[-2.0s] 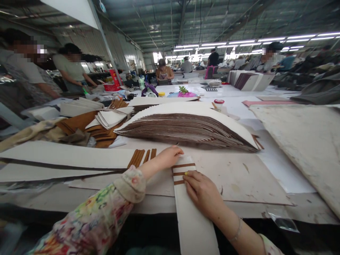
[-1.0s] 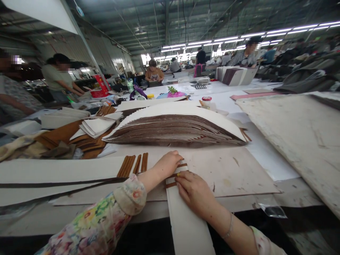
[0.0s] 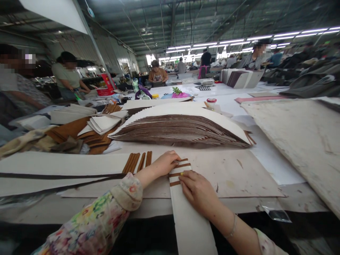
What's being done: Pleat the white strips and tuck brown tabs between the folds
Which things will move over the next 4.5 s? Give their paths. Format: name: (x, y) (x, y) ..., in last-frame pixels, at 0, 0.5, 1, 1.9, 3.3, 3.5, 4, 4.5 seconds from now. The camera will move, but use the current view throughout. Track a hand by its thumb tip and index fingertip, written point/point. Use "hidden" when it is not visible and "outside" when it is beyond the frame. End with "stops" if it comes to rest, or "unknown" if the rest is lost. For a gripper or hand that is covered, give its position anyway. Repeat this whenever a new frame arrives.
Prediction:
left hand: (178, 163)/(182, 164) (171, 164)/(175, 161) (170, 164)/(174, 165) (171, 166)/(180, 165) (184, 193)/(186, 181) stops
right hand: (184, 182)/(178, 181) (184, 183)/(178, 180) (183, 183)/(178, 180) (184, 183)/(178, 180) (186, 156)/(189, 163) (202, 146)/(198, 146) (185, 165)/(188, 154) (184, 164)/(182, 161)

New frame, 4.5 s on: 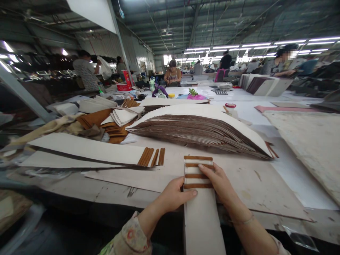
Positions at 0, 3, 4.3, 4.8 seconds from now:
white strip bundle with brown folded ends: (201, 212) hidden (80, 145) (80, 145)
fanned stack of plain white strips: hidden hidden outside (224, 188)

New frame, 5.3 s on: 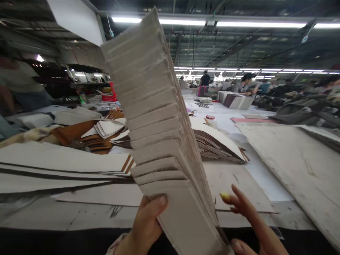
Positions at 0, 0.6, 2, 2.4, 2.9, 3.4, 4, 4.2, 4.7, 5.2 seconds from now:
fanned stack of plain white strips: (167, 177) (166, 190) (174, 208) (176, 196) (175, 197) (174, 198) (176, 199) (176, 199) (178, 197) (179, 197)
left hand: (167, 200)/(174, 179) (164, 203)/(168, 187) (174, 229)/(170, 210) (169, 197)/(159, 174) (170, 205)/(162, 179) (169, 205)/(170, 181) (174, 196)/(179, 187) (174, 197)/(181, 190) (180, 195)/(186, 190) (181, 199)/(189, 196)
right hand: (228, 229)/(232, 184) outside/(186, 212) (192, 251)/(190, 202) (186, 201)/(188, 180) (189, 208)/(189, 189) (187, 210)/(180, 208) (186, 207)/(185, 201) (188, 210)/(186, 204) (188, 211)/(186, 210) (188, 212)/(187, 211)

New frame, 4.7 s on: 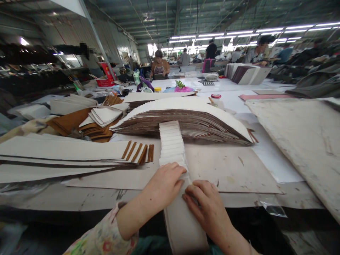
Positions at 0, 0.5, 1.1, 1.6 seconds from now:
left hand: (180, 180)/(187, 175) (182, 184)/(190, 181) (182, 190)/(187, 182) (173, 187)/(174, 183)
right hand: (188, 196)/(187, 195) (188, 196)/(188, 195) (190, 190)/(189, 175) (187, 189)/(178, 176)

